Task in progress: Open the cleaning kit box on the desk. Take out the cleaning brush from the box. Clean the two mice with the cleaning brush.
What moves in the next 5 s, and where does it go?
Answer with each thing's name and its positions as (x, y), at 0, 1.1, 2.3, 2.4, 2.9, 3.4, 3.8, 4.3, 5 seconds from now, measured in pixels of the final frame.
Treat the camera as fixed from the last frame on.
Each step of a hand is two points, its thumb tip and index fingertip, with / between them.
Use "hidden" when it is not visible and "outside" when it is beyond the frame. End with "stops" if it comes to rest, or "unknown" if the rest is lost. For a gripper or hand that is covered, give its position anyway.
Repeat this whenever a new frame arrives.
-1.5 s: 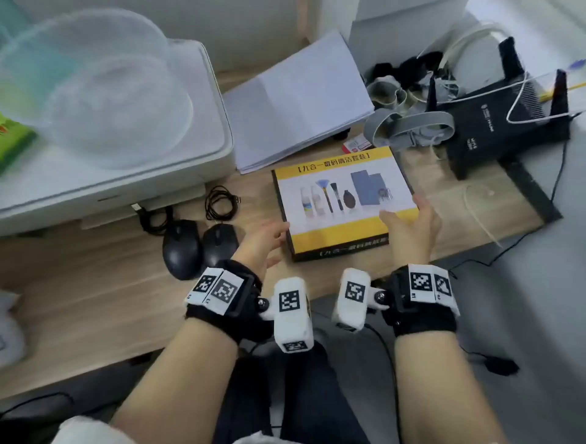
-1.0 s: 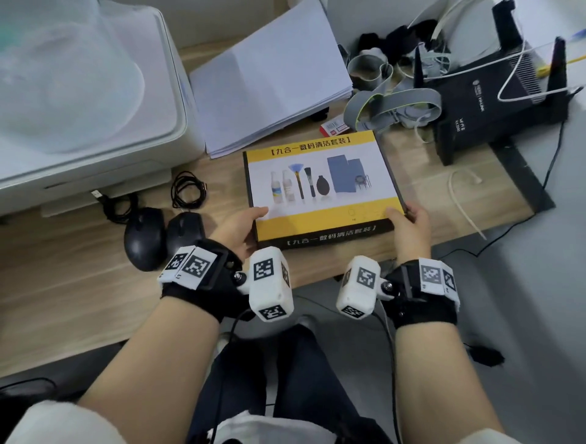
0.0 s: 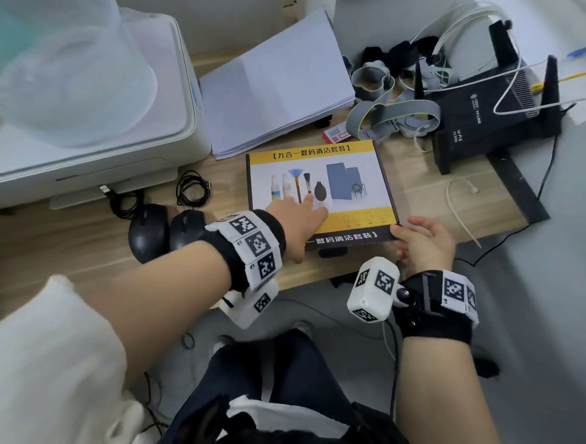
yellow and black cleaning kit box: (322, 193) (329, 187) (323, 169) (324, 170) (325, 169) (353, 181) stops
black and silver cleaning brush: hidden hidden hidden hidden (349, 183) (196, 171) (104, 188) (131, 220) (103, 229)
left hand: (296, 251)/(314, 219) (311, 214)/(322, 211) (277, 133)/(290, 54) (278, 136)/(291, 56) (287, 133)/(297, 59) (192, 162)/(179, 115) (88, 191)/(69, 184) (148, 271)/(122, 213) (159, 264)/(141, 216)
right hand: (391, 229)/(408, 220) (362, 216)/(400, 214) (349, 182)/(352, 175) (351, 180)/(353, 176) (346, 161)/(346, 175) (201, 185)/(182, 174) (131, 189)/(118, 173) (134, 213)/(125, 212) (104, 224)/(91, 226)

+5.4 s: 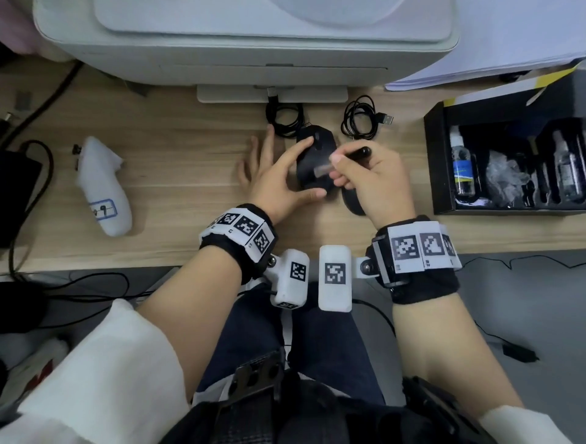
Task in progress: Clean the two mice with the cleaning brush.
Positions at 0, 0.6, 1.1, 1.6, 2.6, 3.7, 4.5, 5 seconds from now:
black and silver cleaning brush: (335, 164) (345, 158) (358, 158) (361, 154) (328, 130) (337, 141) (362, 156) (368, 156)
black wired mouse: (316, 160) (317, 161) (317, 160) (317, 163) (311, 169) (320, 172) (320, 168) (319, 163)
left hand: (326, 192)/(313, 136) (325, 193)/(313, 138) (324, 192)/(312, 137) (324, 194)/(313, 140) (323, 189)/(295, 143) (318, 202)/(290, 173) (318, 207)/(290, 174) (323, 180)/(295, 175)
right hand: (334, 152)/(331, 154) (343, 150)/(340, 149) (356, 150)/(350, 151) (358, 145)/(356, 144) (325, 107)/(326, 114) (333, 133)/(330, 133) (361, 143)/(360, 144) (366, 144)/(366, 147)

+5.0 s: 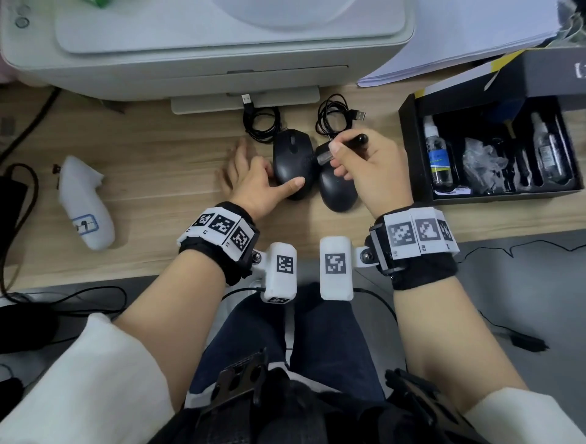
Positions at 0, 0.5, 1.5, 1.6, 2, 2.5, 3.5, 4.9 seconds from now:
black and silver cleaning brush: (334, 152) (320, 159) (384, 151) (375, 169) (387, 154) (383, 162) (365, 142) (348, 162)
black wired mouse: (295, 163) (295, 163) (295, 149) stops
left hand: (300, 180)/(273, 177) (294, 187)/(272, 183) (357, 202)/(328, 137) (357, 203)/(328, 136) (357, 206)/(330, 138) (356, 205)/(330, 138) (350, 205)/(331, 130) (307, 210)/(276, 147)
right hand: (332, 141)/(330, 144) (318, 142)/(315, 145) (384, 139)/(383, 143) (372, 149)/(372, 156) (385, 143)/(385, 145) (384, 146)/(383, 151) (363, 121)/(361, 128) (340, 148)/(339, 154)

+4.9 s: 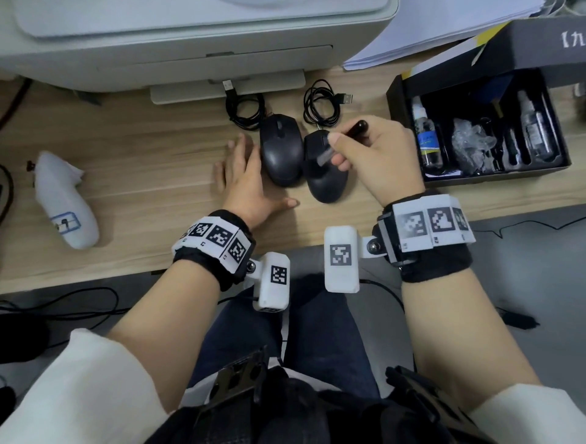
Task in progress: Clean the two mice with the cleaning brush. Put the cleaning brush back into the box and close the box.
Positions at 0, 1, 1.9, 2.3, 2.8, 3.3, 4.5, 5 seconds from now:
yellow and black cleaning kit box: (482, 110) (482, 110) (482, 110) (482, 110) (503, 98) (508, 93) (524, 105) (528, 101)
black and silver cleaning brush: (337, 146) (307, 117) (396, 125) (502, 126) (551, 122) (531, 118) stops
black wired mouse: (281, 149) (270, 145) (285, 157) stops
left hand: (297, 199)/(263, 136) (289, 161)/(251, 135) (309, 174)/(261, 144) (407, 120)/(400, 117) (470, 85)/(490, 40) (473, 80)/(481, 28) (445, 66)/(472, 56) outside/(535, 21)
right hand: (328, 132)/(327, 138) (312, 101)/(307, 105) (394, 110)/(388, 111) (494, 131)/(507, 125) (539, 132)/(534, 124) (521, 128)/(511, 123) outside outside

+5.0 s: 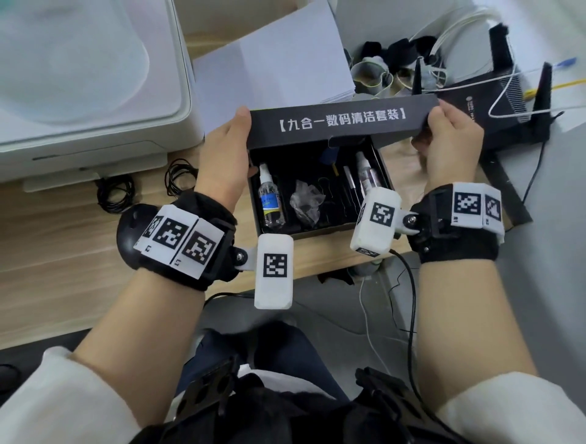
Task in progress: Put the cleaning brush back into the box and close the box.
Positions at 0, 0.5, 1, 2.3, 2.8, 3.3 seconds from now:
yellow and black cleaning kit box: (322, 169) (330, 181) (324, 188) stops
left hand: (243, 103)/(269, 120) (257, 152)/(266, 175) (265, 226)/(254, 234) (270, 241)/(254, 227) (268, 243)/(255, 230) (269, 251)/(264, 176)
right hand: (433, 112)/(415, 105) (422, 141)/(412, 147) (402, 196)/(402, 207) (394, 214)/(395, 208) (393, 214)/(395, 209) (384, 219)/(404, 192)

